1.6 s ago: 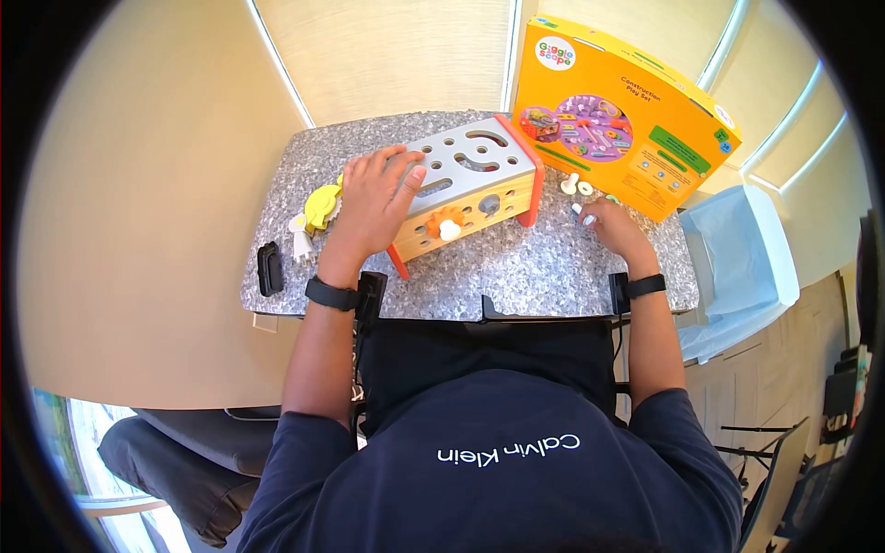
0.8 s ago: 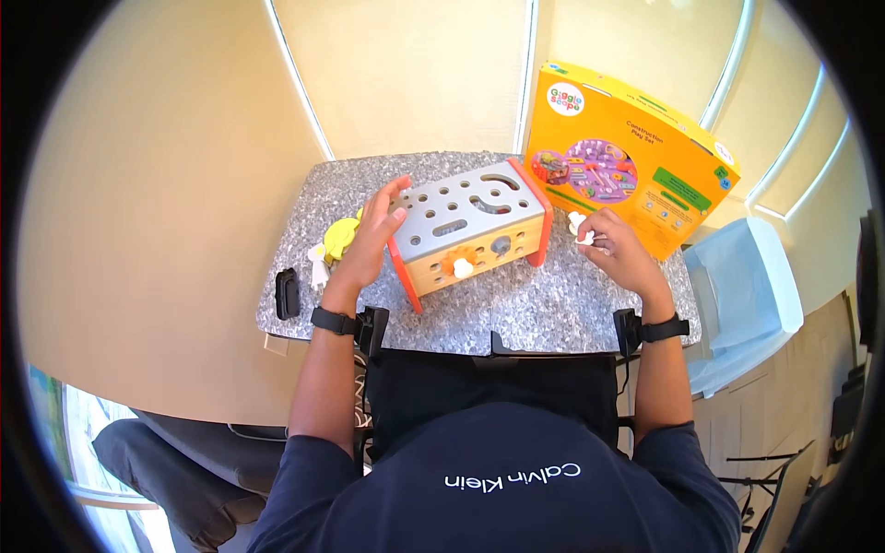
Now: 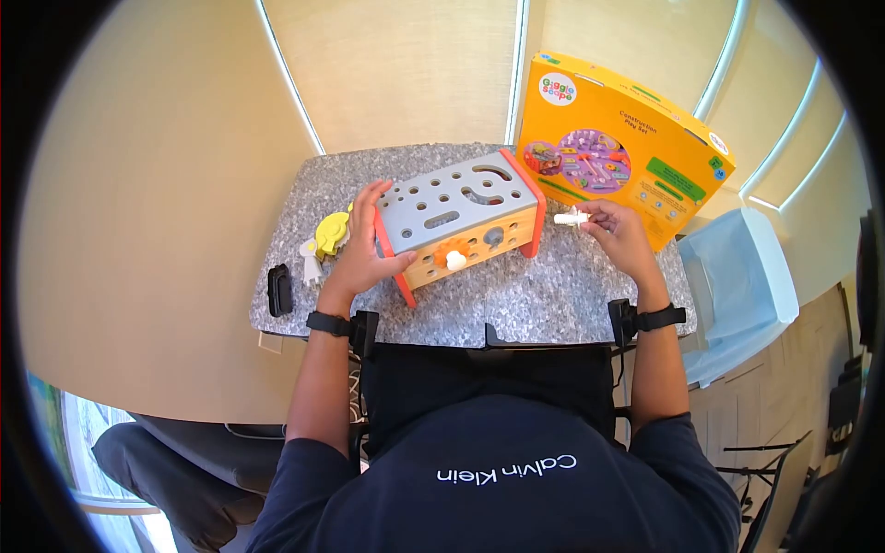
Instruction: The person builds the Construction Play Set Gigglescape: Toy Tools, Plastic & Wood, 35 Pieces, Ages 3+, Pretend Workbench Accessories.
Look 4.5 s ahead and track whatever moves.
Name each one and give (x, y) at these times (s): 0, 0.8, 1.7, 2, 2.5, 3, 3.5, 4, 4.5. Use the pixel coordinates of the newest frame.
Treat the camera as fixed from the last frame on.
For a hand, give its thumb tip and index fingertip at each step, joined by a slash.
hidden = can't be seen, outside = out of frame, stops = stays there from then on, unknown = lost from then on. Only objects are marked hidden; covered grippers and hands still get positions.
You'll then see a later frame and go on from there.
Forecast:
white toy bolt: (570, 218) (578, 254) (492, 233) (468, 230) (357, 227) (359, 225) (371, 221) hidden hidden
left hand: (414, 254)/(388, 180) (390, 244)/(362, 193) (474, 252)/(480, 230) (454, 248)/(459, 226) (353, 231)/(347, 219) (356, 226)/(348, 213) (397, 271)/(361, 216) (407, 277)/(404, 230) (391, 266)/(428, 228)
right hand: (582, 224)/(580, 207) (580, 263)/(581, 246) (483, 260)/(492, 249) (460, 266)/(464, 247) (511, 208)/(546, 177) (510, 215)/(540, 181) (520, 235)/(524, 197) (537, 216)/(535, 163) (557, 215)/(552, 161)

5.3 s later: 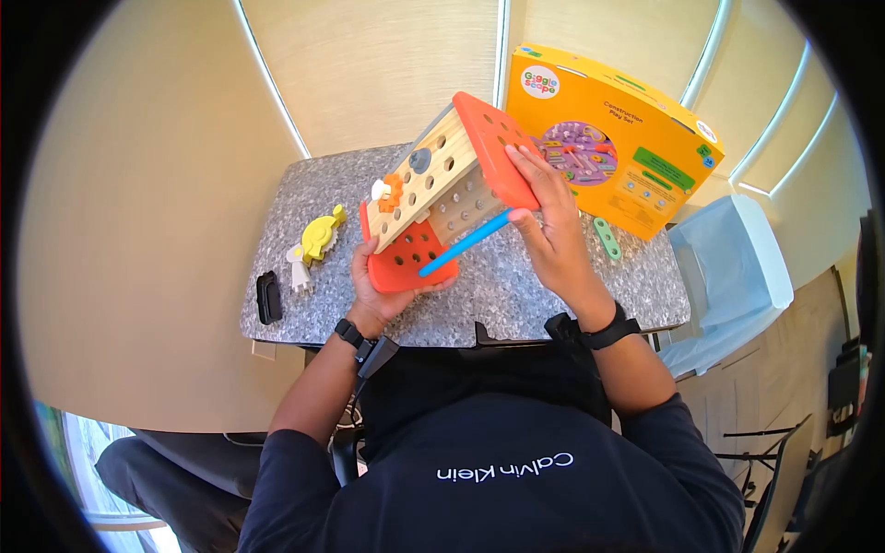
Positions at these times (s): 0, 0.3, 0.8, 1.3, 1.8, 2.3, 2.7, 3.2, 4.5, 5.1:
wooden toy workbench: (445, 191) (448, 192) (453, 195) (462, 197) stops
white toy nut: (572, 213) (572, 213) (572, 213) (572, 213) (578, 220) (490, 274) hidden hidden (438, 233) (437, 234)
left hand: (366, 228)/(418, 211) (379, 249)/(421, 218) (395, 263)/(432, 238) (393, 250)/(433, 237) unknown
right hand: (502, 210)/(514, 151) (505, 200)/(522, 147) (507, 203)/(518, 148) (585, 213)/(583, 206) (582, 224)/(578, 215) (500, 277)/(491, 268) (464, 260)/(455, 249) (454, 241)/(448, 231) (451, 235)/(451, 230) (448, 233)/(445, 222)

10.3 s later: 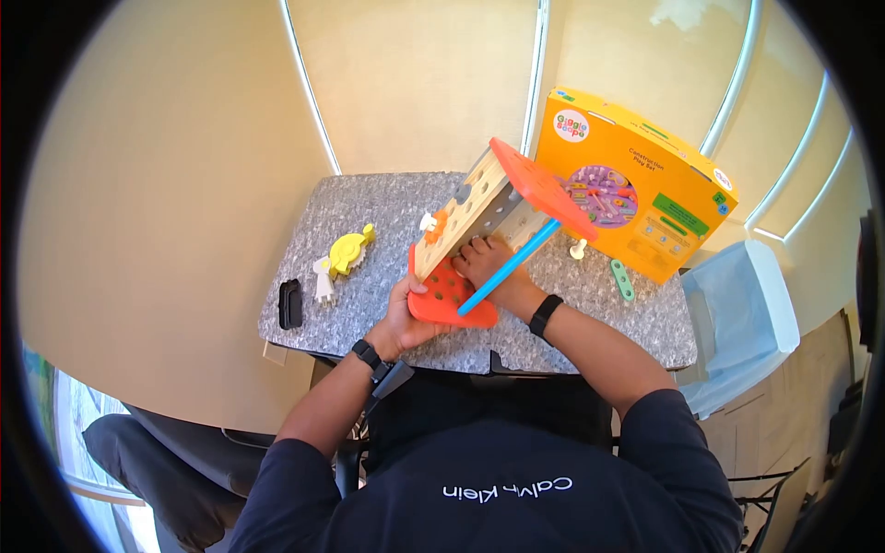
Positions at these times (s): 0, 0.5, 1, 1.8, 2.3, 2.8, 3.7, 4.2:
wooden toy workbench: (484, 229) (481, 230) (482, 230) (480, 230) (477, 230) (469, 213) (488, 260) (492, 266)
white toy bolt: hidden hidden hidden hidden (464, 268) (443, 265) (404, 260) (407, 259)
left hand: (422, 281)/(458, 268) (421, 283)/(458, 265) (423, 285)/(458, 269) (427, 284)/(461, 264) (429, 292)/(464, 265) (408, 277)/(411, 233) (445, 316)/(403, 254) (414, 294)/(383, 249)
right hand: (468, 266)/(464, 259) (468, 273)/(463, 261) (461, 267)/(464, 261) (462, 273)/(466, 255) (549, 302)/(562, 298) (587, 196)/(556, 192) (565, 242)/(545, 234) (589, 240)/(601, 229)

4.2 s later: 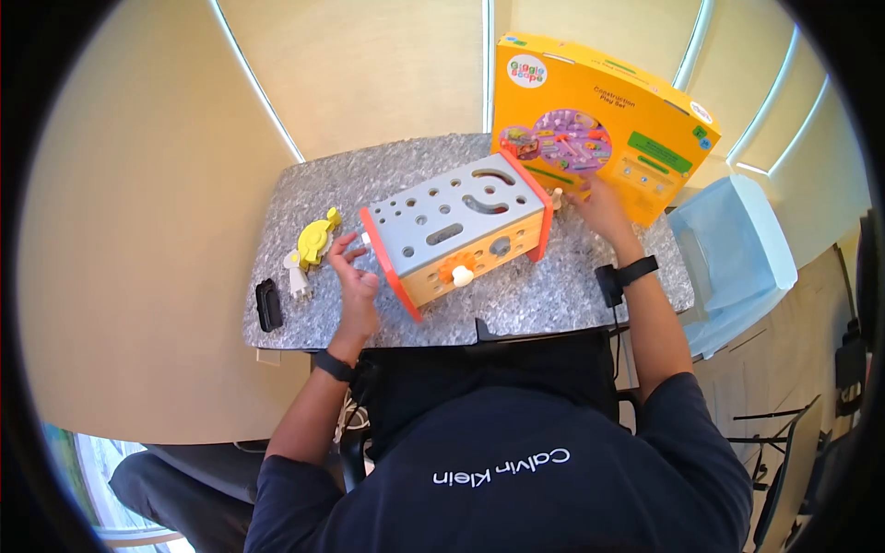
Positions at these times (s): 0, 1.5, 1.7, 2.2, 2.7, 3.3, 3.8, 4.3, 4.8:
white toy bolt: (556, 199) (520, 202) (526, 208) (526, 204) stops
left hand: (384, 274)/(347, 232) (421, 218)/(406, 175) (521, 220)/(505, 195) (534, 210)/(514, 196) (537, 212)/(520, 200) (534, 211)/(520, 196) (531, 206)/(516, 198) (533, 210)/(517, 200) (525, 208)/(515, 197)
right hand: (564, 188)/(575, 176) (512, 196)/(522, 178) (507, 183)/(525, 164) (519, 179)/(534, 164) (519, 185)/(533, 177) (538, 190)/(530, 174) (524, 179)/(532, 176) (519, 191)/(547, 185) (538, 193)/(529, 178)

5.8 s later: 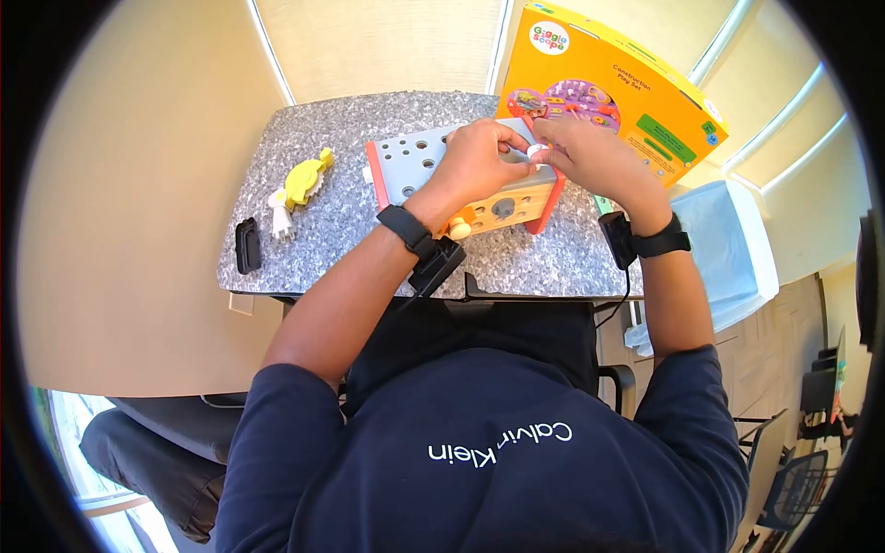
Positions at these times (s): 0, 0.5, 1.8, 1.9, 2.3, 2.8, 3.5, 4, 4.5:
green three-hole strip: (604, 205) (604, 205) (604, 205) (604, 205) (604, 205) (600, 196) (436, 182) (418, 185) (418, 185)
yellow and white toy assembly: (297, 188) (297, 188) (297, 188) (297, 188) (297, 188) (297, 188) (297, 188) (302, 181) (303, 106)
left hand: (534, 168)/(521, 148) (530, 169)/(520, 148) (531, 170)/(525, 145) (531, 167)/(524, 144) (534, 169)/(516, 137) (460, 175)/(442, 136) (351, 141)/(365, 147) (293, 204)/(275, 196) (313, 123)/(300, 115)
right hand: (539, 151)/(543, 136) (524, 149)/(562, 157) (529, 149)/(544, 140) (527, 142)/(549, 142) (579, 125)/(596, 141) (596, 206)/(609, 201) (455, 202)/(460, 169) (451, 146)/(461, 135) (473, 158)/(479, 163)

